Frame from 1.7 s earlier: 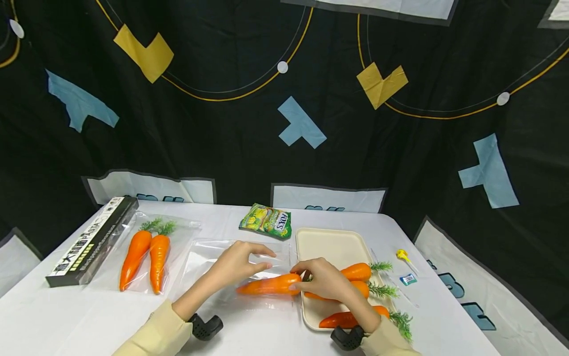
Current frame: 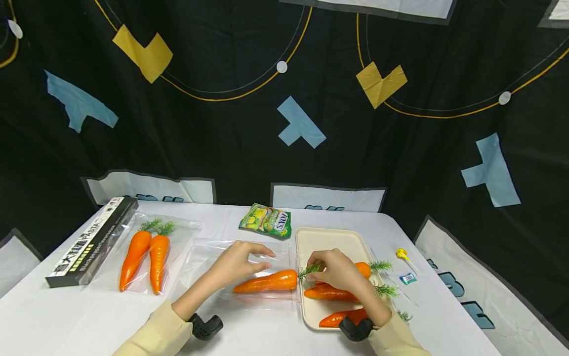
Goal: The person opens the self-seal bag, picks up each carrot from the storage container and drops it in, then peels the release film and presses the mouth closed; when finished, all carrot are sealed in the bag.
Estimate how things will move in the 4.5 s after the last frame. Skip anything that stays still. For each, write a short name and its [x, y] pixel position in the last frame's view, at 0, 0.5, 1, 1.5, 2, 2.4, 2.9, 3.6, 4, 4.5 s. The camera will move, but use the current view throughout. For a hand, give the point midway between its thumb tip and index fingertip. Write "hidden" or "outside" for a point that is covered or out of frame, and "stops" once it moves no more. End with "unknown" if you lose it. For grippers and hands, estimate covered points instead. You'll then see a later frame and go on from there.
orange toy carrot with green leaves: [272, 282] [262, 279] [248, 279] stops
orange toy carrot with green leaves: [361, 270] [361, 270] [361, 270] [361, 270] [361, 270] [361, 270] [351, 273] [346, 257] [341, 250] [329, 257]
right hand: [301, 272] [290, 269] [275, 266] [284, 267] [325, 249] [349, 256] [352, 269] [351, 254] [347, 249] [336, 256]

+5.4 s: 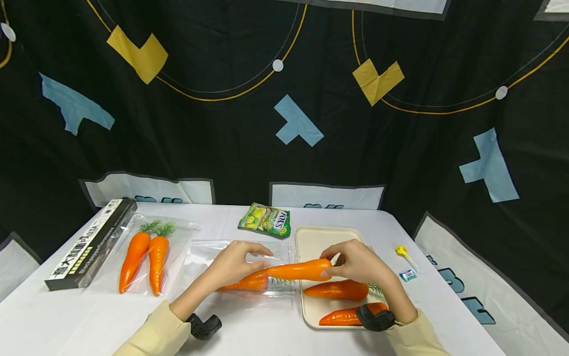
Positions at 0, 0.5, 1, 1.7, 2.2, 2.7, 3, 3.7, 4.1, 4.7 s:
orange toy carrot with green leaves: [300, 271] [283, 285] [275, 289] [271, 292] [271, 291] [261, 291] [250, 291] [242, 292] stops
right hand: [313, 267] [295, 280] [284, 283] [308, 287] [307, 284] [296, 281] [287, 283] [282, 284] [292, 304] [293, 310]

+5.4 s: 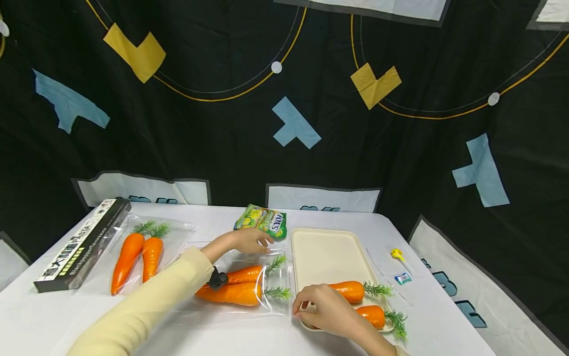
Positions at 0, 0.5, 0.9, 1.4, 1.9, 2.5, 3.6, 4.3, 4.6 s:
orange toy carrot with green leaves: [242, 276] [240, 275] [240, 277] [241, 274] [245, 272] [253, 262] [233, 261] stops
orange toy carrot with green leaves: [236, 294] [238, 293] [237, 295] [247, 293] [262, 284] [274, 269] [252, 275] stops
clear self-seal plastic bag: [240, 282] [240, 281] [241, 281] [248, 277] [259, 265] [262, 253] [251, 251] stops
left hand: [264, 247] [267, 246] [263, 243] [252, 225] [245, 213] [236, 201] [240, 197] [247, 203] [250, 205]
right hand: [289, 313] [289, 307] [290, 297] [301, 276] [312, 255] [322, 235] [311, 229] [280, 196] [277, 195]

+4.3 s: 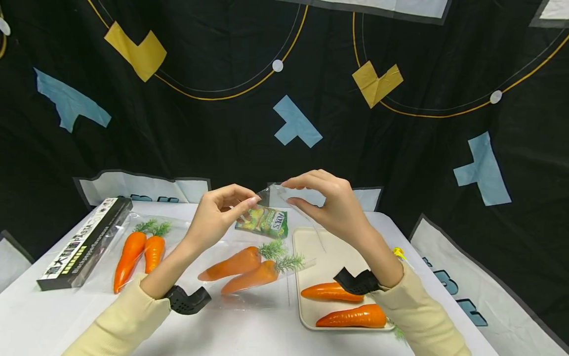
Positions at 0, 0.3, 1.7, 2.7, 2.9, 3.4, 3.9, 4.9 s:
thin translucent release film strip: hidden [289, 206] [311, 224] [310, 222] [311, 221] [310, 222] [319, 224] [335, 235]
left hand: [249, 202] [251, 204] [253, 207] [246, 204] [245, 204] [244, 203] [242, 202] [238, 198]
right hand: [281, 195] [278, 195] [290, 199] [316, 209] [322, 213] [336, 223] [346, 230] [368, 247]

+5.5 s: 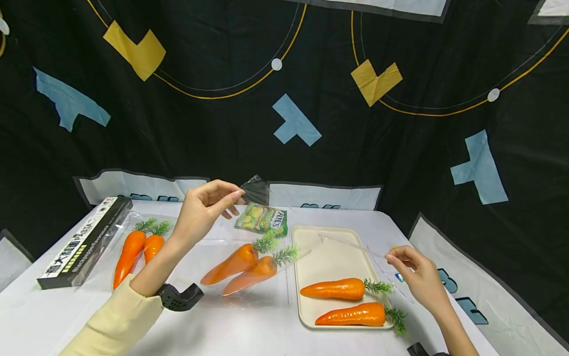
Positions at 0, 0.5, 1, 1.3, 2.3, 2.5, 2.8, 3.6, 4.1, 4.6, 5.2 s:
thin translucent release film strip: [340, 242] [349, 249] [350, 253] [354, 255] [385, 266] [396, 262] [404, 253] [403, 262] [398, 270] [394, 273] [393, 276]
right hand: [379, 256] [391, 265] [396, 269] [397, 268] [410, 262] [413, 258] [422, 250] [418, 259] [409, 269] [408, 272] [408, 276]

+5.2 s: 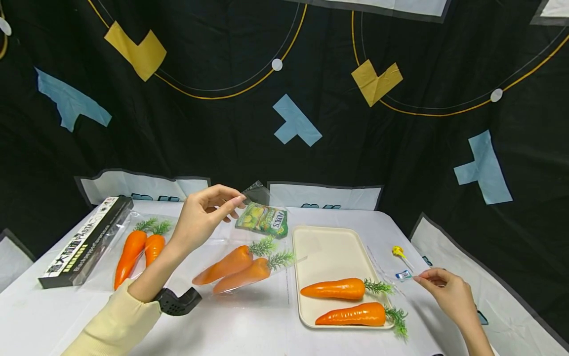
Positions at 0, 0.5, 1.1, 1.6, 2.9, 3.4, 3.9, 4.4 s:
orange toy carrot with green leaves: [229, 263] [229, 263] [235, 261] [247, 258] [262, 263] [259, 281] stops
orange toy carrot with green leaves: [248, 274] [247, 274] [253, 271] [265, 264] [286, 267] [284, 283] stops
clear self-seal plastic bag: [245, 250] [245, 249] [252, 245] [262, 239] [260, 243] [254, 259] [253, 260] [251, 269]
right hand: [409, 277] [409, 274] [386, 254] [332, 241] [312, 222] [302, 224] [299, 220] [301, 227]

